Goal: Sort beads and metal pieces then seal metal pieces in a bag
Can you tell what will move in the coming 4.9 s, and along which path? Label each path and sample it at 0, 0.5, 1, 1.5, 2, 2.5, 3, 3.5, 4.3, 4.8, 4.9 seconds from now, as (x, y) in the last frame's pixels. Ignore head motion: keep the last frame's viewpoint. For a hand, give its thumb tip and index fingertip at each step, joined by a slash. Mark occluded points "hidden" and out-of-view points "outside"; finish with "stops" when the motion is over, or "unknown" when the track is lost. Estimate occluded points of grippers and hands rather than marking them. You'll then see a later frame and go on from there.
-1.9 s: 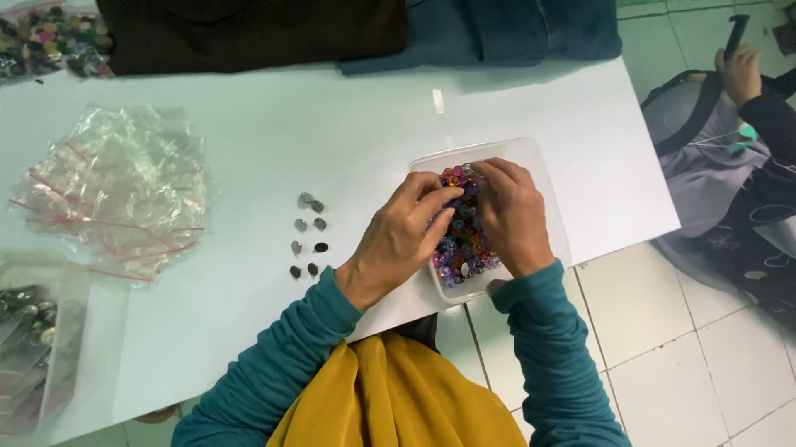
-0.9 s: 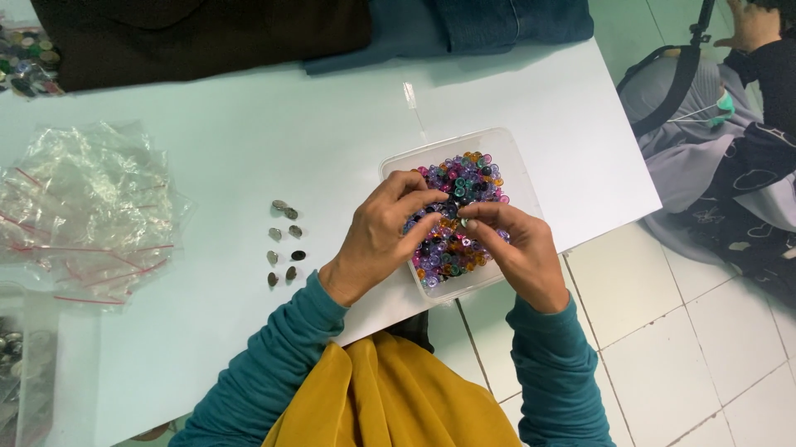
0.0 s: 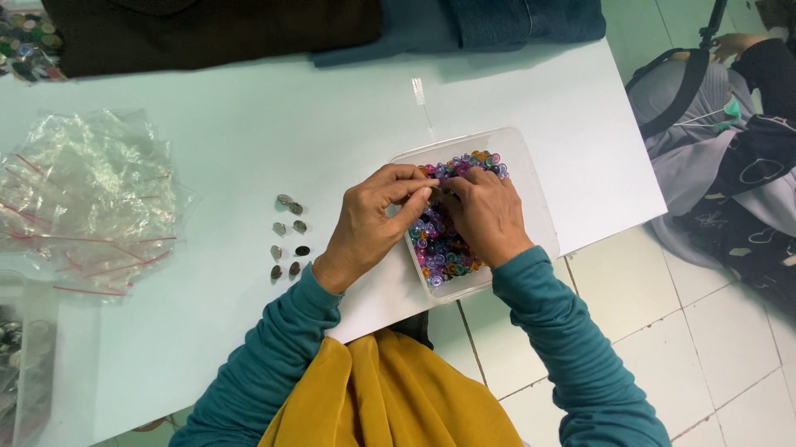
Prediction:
small clear zip bag with red seal: hidden hidden hidden hidden hidden hidden (118, 260) (91, 276) (240, 307) (242, 313) (243, 315)
round metal button: (435, 187) (436, 189) (436, 195) (313, 273) (269, 291) hidden hidden hidden hidden hidden hidden
round metal button: hidden hidden (479, 177) (367, 280) (284, 293) (272, 283) (260, 273) hidden hidden hidden hidden
left hand: (428, 191)/(439, 181) (429, 193)/(436, 179) (429, 195)/(431, 186) (304, 280)/(303, 269) (262, 294)/(257, 292) (163, 314)/(162, 307) (116, 328)/(115, 318) (102, 335)/(94, 316) (240, 311)/(231, 306) (248, 316)/(238, 311) (247, 314)/(237, 311)
right hand: (445, 196)/(448, 190) (449, 204)/(446, 198) (486, 178)/(490, 172) (380, 283)/(380, 275) (299, 290)/(300, 285) (228, 282)/(222, 276) (117, 265)/(79, 234) (114, 283)/(125, 279) (283, 291)/(272, 279) (262, 300)/(256, 306) (263, 304)/(255, 314)

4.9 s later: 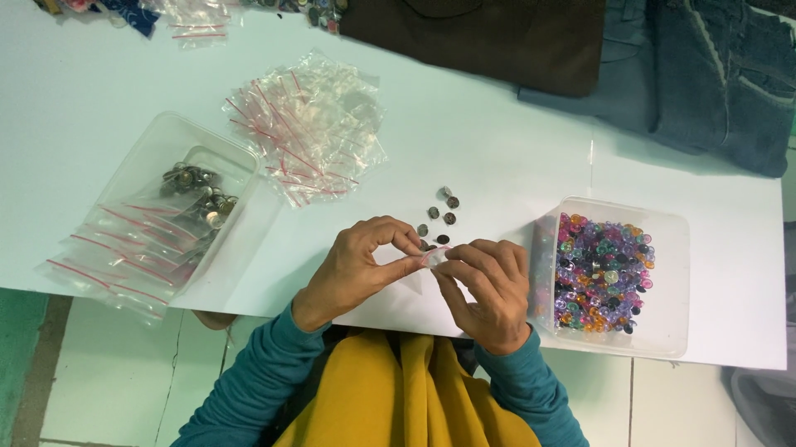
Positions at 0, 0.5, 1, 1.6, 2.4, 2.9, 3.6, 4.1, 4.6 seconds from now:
small clear zip bag with red seal: (423, 263) (404, 267) (412, 249) (401, 204) (409, 210) stops
round metal button: (449, 219) (449, 219) (449, 219) (449, 219) (449, 219) (449, 219) (456, 204) (432, 215) hidden
left hand: (425, 264)/(420, 258) (419, 308)/(429, 242) (421, 289)/(454, 241) (413, 230)/(427, 184) (419, 239)/(434, 191) stops
right hand: (439, 262)/(437, 267) (426, 279)/(419, 279) (436, 262)/(423, 270) (452, 201)/(452, 187) (440, 211)/(437, 194) (454, 201)/(453, 185) (461, 204)/(456, 192) (440, 211)/(432, 196) (434, 234)/(438, 221)

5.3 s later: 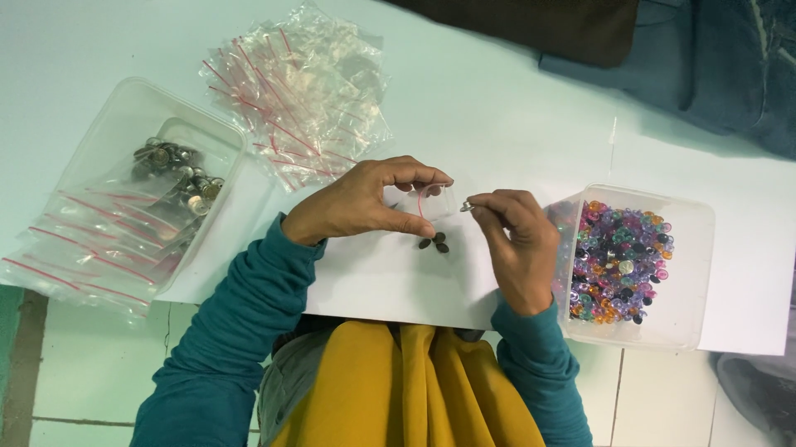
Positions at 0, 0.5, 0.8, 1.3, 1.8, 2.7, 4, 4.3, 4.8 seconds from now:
small clear zip bag with red seal: (425, 202) (423, 204) (425, 203) (424, 203) (424, 207) (420, 203) (424, 209) (431, 204) (455, 194)
left hand: (430, 237)/(445, 183) (433, 240)/(449, 184) (432, 238)/(448, 183) (430, 236)/(445, 184) (432, 246)/(449, 189) (431, 239)/(446, 181) (433, 246)/(448, 193) (433, 205)/(455, 177) (445, 219)/(462, 171)
right hand: (478, 206)/(473, 199) (474, 198)/(467, 186) (481, 208)/(473, 196) (443, 248)/(442, 234) (467, 221)/(467, 206) (446, 227)/(447, 210) (457, 215)/(453, 197) (478, 199)/(478, 177) (443, 200)/(451, 198)

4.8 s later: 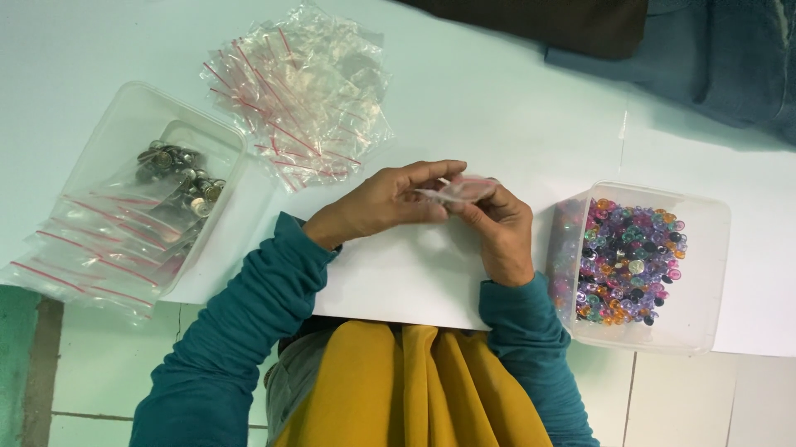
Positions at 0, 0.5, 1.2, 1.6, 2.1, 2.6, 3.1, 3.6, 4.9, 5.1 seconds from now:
small clear zip bag with red seal: (458, 191) (464, 166) (449, 172) (462, 183) (466, 185) (469, 198) (467, 190) (465, 191) (465, 197) (468, 200)
left hand: (447, 217)/(465, 167) (447, 207)/(450, 163) (455, 208)/(458, 177) (458, 221)/(466, 174) (452, 218)/(461, 174) (450, 208)/(455, 193) (453, 196)/(453, 193) (454, 205)/(455, 203) (454, 200)/(452, 192) (457, 203)/(454, 198)
right hand: (446, 198)/(454, 196) (448, 203)/(454, 189) (458, 202)/(465, 175) (467, 199)/(468, 180) (463, 197)/(463, 196) (457, 200)/(460, 193) (481, 188)/(470, 193) (458, 203)/(459, 189) (466, 201)/(465, 202) (481, 200)/(480, 198)

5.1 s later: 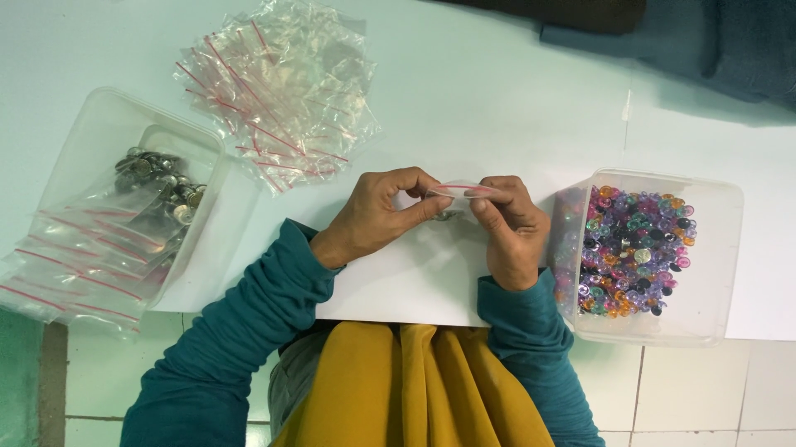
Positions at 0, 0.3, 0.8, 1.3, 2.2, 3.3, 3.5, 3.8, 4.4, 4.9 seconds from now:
small clear zip bag with red seal: (460, 199) (457, 203) (457, 210) (451, 209) (350, 216) (115, 181) (107, 181) (115, 233) (110, 250) hidden
left hand: (448, 204)/(445, 197) (450, 209)/(443, 207) (452, 210)/(454, 190) (443, 198)/(441, 193) (315, 199)/(322, 159) (100, 240)/(114, 231) (70, 254)/(88, 244) (77, 270)/(96, 260) (101, 276)/(120, 239) (131, 286)/(140, 235)
right hand: (475, 198)/(473, 196) (479, 198)/(477, 194) (468, 198)/(467, 192) (435, 213)/(436, 209) (352, 232)/(348, 219) (120, 185)/(110, 168) (119, 179)/(108, 164) (145, 244)/(139, 225) (132, 324)/(122, 262) (333, 324)/(323, 295)

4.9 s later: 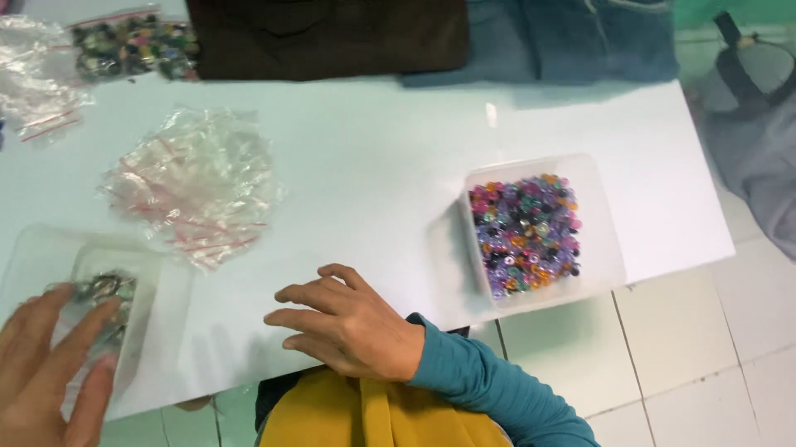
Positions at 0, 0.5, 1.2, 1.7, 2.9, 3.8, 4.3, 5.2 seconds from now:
left hand: (104, 355)/(107, 307) (480, 279)/(499, 250) (501, 242)/(510, 234) (568, 217)/(596, 207) (568, 256)/(547, 243) (564, 236)/(574, 234) (559, 238)/(561, 229) (554, 235)/(559, 238)
right hand: (287, 342)/(273, 319) (562, 302)/(547, 282) (563, 249)/(551, 241) (615, 238)/(610, 223) (619, 243)/(615, 227) (631, 244)/(631, 229) stops

